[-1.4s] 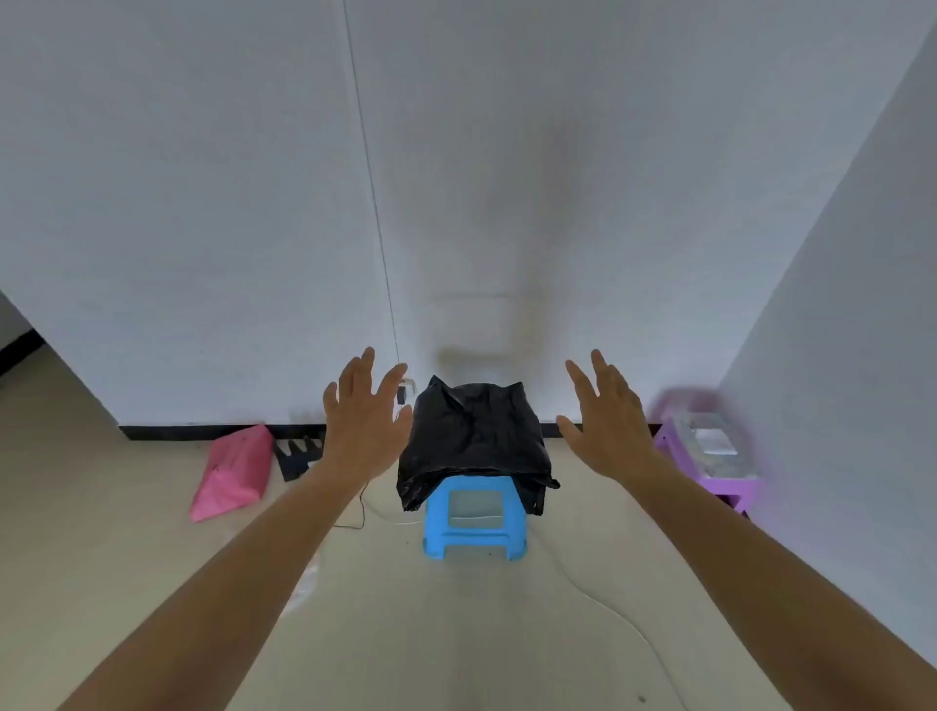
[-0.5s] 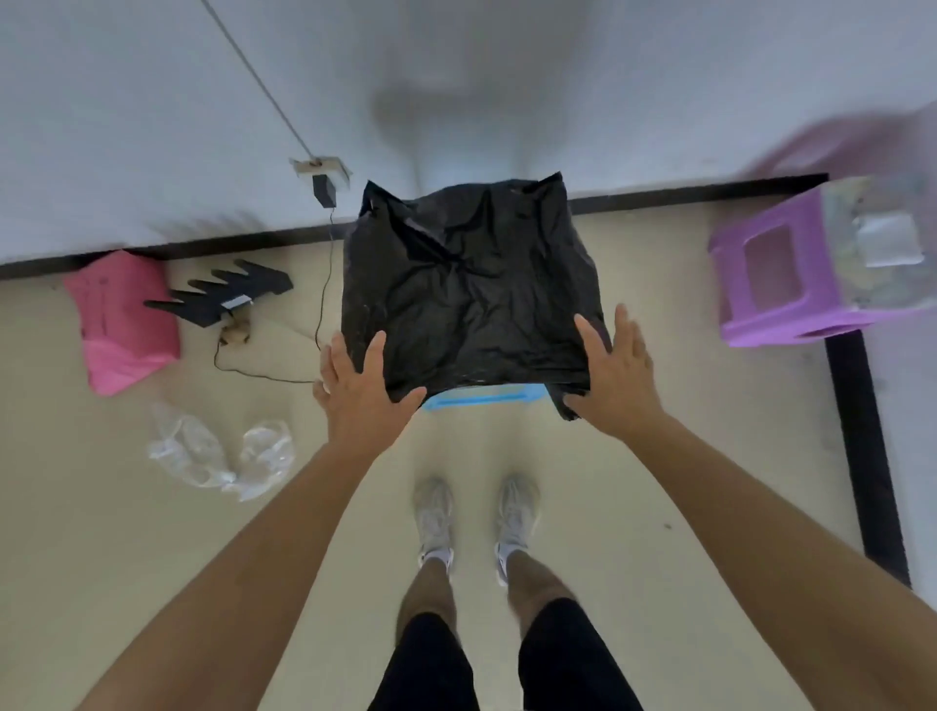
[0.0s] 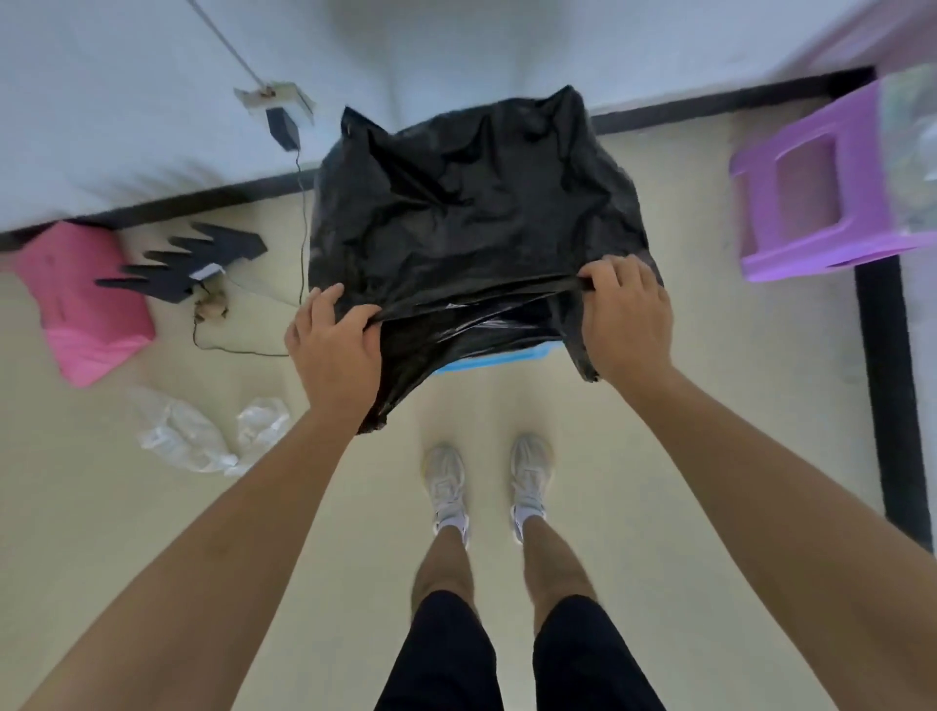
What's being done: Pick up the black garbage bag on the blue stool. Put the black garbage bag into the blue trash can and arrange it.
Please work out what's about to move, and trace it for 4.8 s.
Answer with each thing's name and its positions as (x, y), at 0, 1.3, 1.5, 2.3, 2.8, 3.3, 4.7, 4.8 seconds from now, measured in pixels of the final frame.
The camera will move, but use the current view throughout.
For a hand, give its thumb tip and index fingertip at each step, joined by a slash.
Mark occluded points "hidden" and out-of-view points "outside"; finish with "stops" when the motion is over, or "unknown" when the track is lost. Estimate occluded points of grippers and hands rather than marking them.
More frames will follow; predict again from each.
black garbage bag: (476, 235) outside outside outside outside outside outside outside
right hand: (595, 290)/(589, 275) outside outside outside unknown

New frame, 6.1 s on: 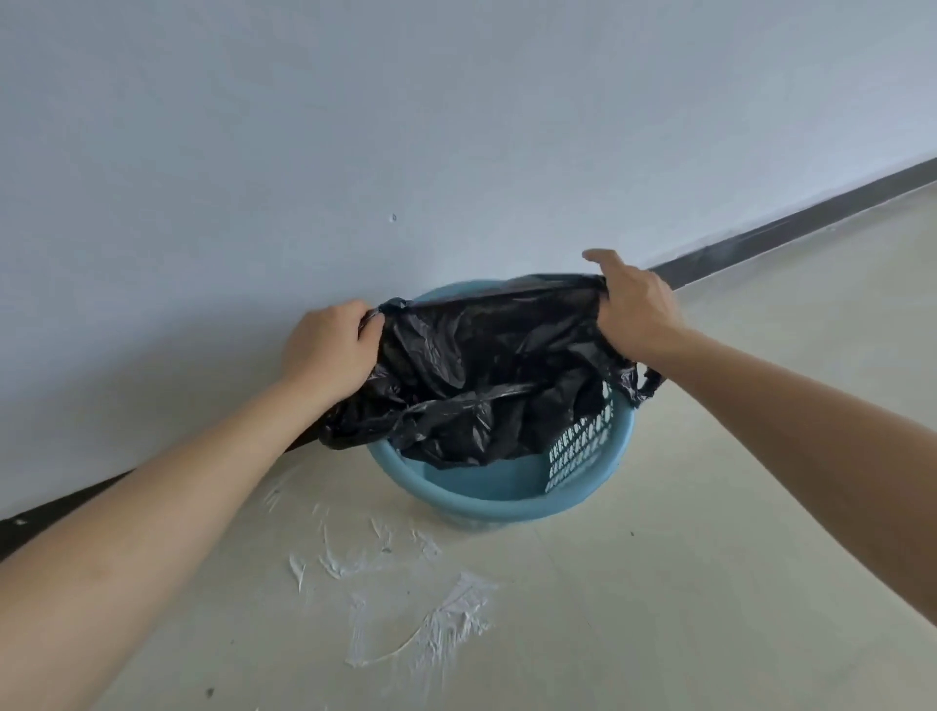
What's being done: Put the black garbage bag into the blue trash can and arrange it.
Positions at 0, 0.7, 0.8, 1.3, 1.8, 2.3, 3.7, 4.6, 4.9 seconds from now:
black garbage bag: (490, 369) (486, 399) (486, 399) (487, 403) (485, 340) (489, 339) (504, 359) (499, 361) (500, 369)
blue plastic trash can: (501, 440) (508, 465) (510, 468) stops
left hand: (378, 309)/(360, 343) (374, 350)/(381, 341) (363, 340)/(383, 336) (394, 371)/(387, 390) (415, 282)/(381, 283) (507, 415)/(496, 415) (406, 381)/(393, 388) (452, 386)/(438, 383) (432, 347)/(445, 355)
right hand: (608, 294)/(584, 258) (556, 284)/(578, 316) (559, 282)/(576, 312) (545, 296)/(571, 314) (634, 260)/(628, 224) (614, 331)/(597, 327) (630, 336)/(625, 320) (562, 364)/(557, 363) (495, 332)/(478, 323)

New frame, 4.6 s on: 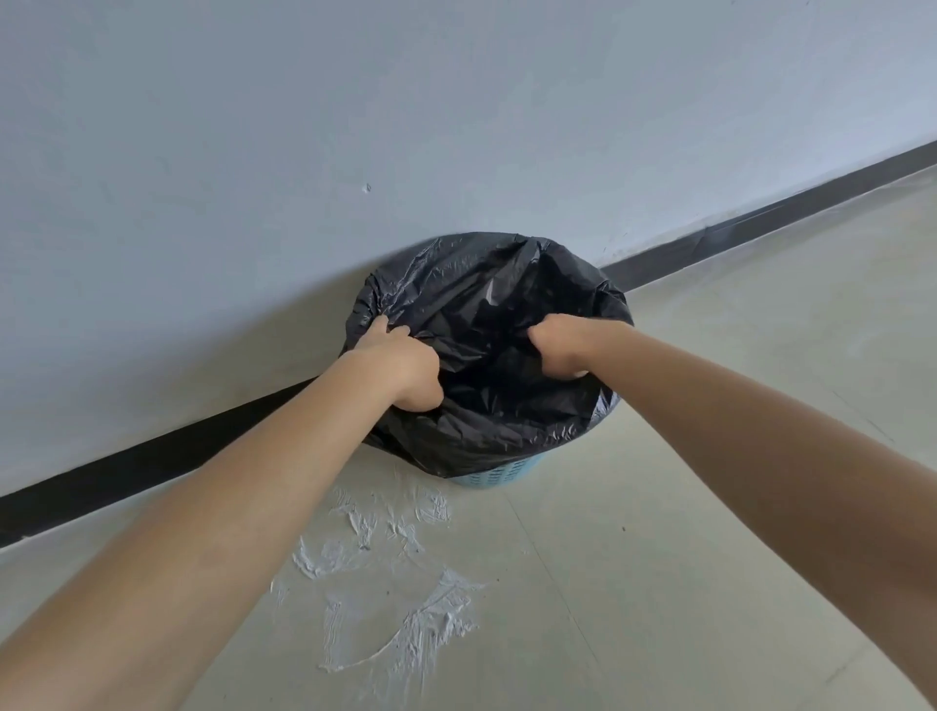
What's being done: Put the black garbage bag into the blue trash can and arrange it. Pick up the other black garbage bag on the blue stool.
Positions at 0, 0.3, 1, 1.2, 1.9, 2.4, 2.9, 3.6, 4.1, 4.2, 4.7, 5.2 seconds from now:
black garbage bag: (488, 349) (488, 358) (485, 346) (479, 357) (467, 364) (467, 364) (467, 364) hidden hidden hidden hidden hidden
left hand: (435, 377)/(420, 373) (412, 335)/(427, 343) (486, 420)/(448, 395) (470, 433)/(437, 403) (401, 366)/(377, 302) outside unknown
right hand: (555, 354)/(549, 352) (484, 317)/(465, 307) (564, 355)/(554, 289) (556, 348)/(559, 283) (525, 300)/(538, 248) (455, 61)/outside unknown

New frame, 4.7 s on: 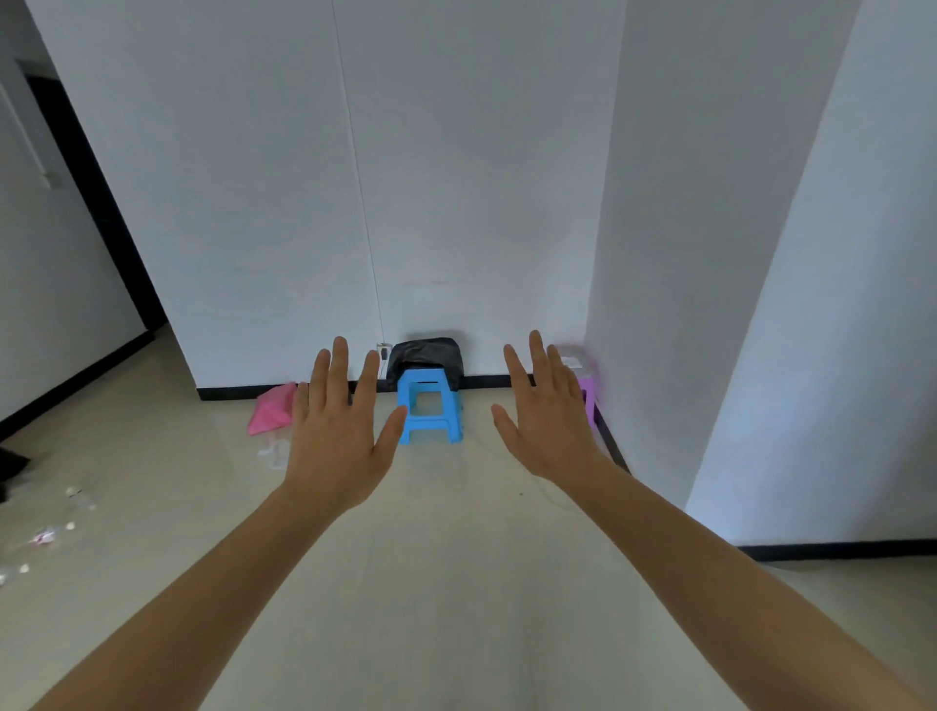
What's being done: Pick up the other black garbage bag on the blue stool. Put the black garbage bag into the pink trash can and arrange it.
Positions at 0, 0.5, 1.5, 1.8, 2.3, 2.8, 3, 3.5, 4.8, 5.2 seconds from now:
black garbage bag: (426, 356) (426, 356) (426, 356) (426, 356) (426, 356) (424, 346) (421, 334) (441, 311) (271, 568) outside
left hand: (398, 409)/(367, 359) (362, 288)/(346, 265) (396, 273)/(392, 265) (401, 286)/(399, 284) (408, 348)/(406, 346) (410, 343)/(410, 347) (408, 321)/(409, 323) (436, 283)/(437, 284) (332, 567)/(334, 572) outside
right hand: (498, 407)/(515, 348) (427, 298)/(436, 265) (430, 281)/(435, 269) (432, 291)/(437, 283) (433, 353)/(440, 346) (439, 342)/(439, 345) (438, 320)/(439, 324) (448, 299)/(458, 298) (131, 658)/(135, 665) outside

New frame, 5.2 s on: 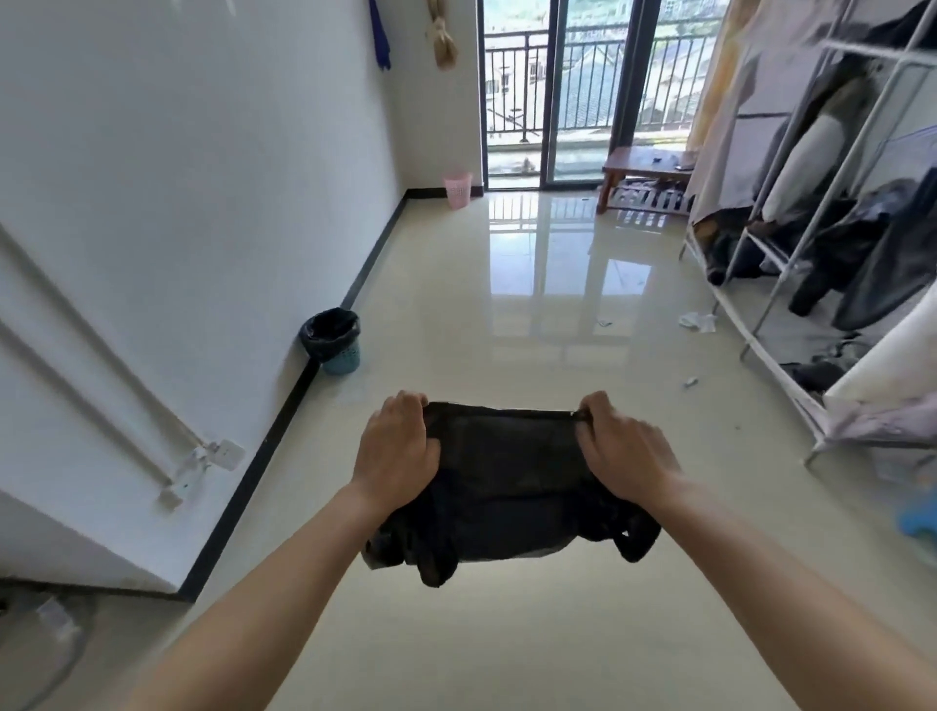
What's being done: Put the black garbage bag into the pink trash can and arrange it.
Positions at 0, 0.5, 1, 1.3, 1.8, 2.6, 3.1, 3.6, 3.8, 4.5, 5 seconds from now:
black garbage bag: (502, 484) (544, 262) (486, 204) (495, 170) (504, 129) (483, 108) (470, 97) (464, 95) (466, 104) (459, 108) (456, 132)
left hand: (420, 443)/(418, 413) (496, 245)/(502, 225) (452, 193)/(460, 186) (465, 155)/(470, 152) (478, 127)/(481, 118) (465, 104)/(465, 101) (451, 99)/(452, 89) (448, 89)/(448, 92) (451, 101)/(451, 98) (446, 106)/(443, 107) (442, 130)/(439, 129)
right hand: (582, 419)/(587, 416) (590, 241)/(587, 237) (519, 186)/(508, 171) (532, 163)/(526, 144) (531, 122)/(525, 119) (502, 94)/(503, 92) (487, 92)/(485, 83) (482, 92)/(478, 85) (484, 99)/(481, 93) (469, 104)/(475, 103) (469, 128)/(470, 123)

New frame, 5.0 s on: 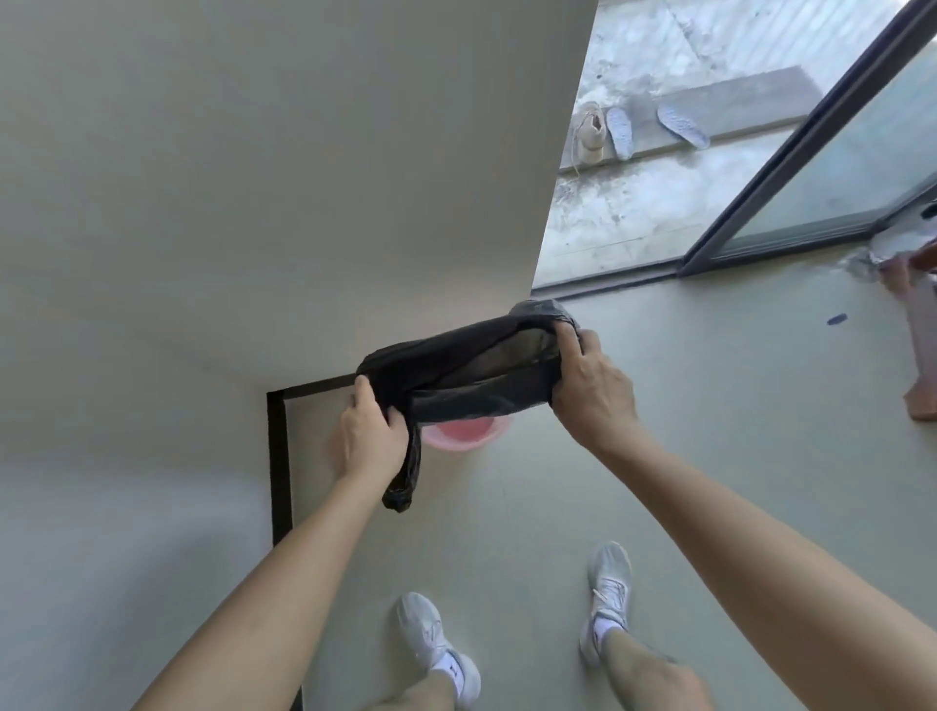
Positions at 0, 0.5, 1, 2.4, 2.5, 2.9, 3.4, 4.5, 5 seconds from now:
black garbage bag: (468, 374) (454, 391) (459, 401) (473, 414) (473, 412) (473, 412) (478, 400) stops
pink plastic trash can: (466, 431) (466, 431) (466, 431) (485, 454) (484, 451) (483, 450) (486, 439) (483, 449) (483, 449)
left hand: (385, 403)/(354, 375) (435, 434)/(410, 400) (444, 421)/(450, 404) (437, 404)/(429, 412) (438, 401)/(429, 414) (438, 398)/(428, 414) (443, 395)/(424, 375) (463, 424)/(459, 437) (470, 442)/(463, 444)
right hand: (571, 381)/(561, 326) (490, 403)/(488, 359) (481, 410)/(483, 412) (492, 373)/(514, 368) (493, 371)/(512, 366) (490, 375)/(515, 376) (521, 384)/(532, 375) (495, 405)/(498, 387) (524, 418)/(522, 415)

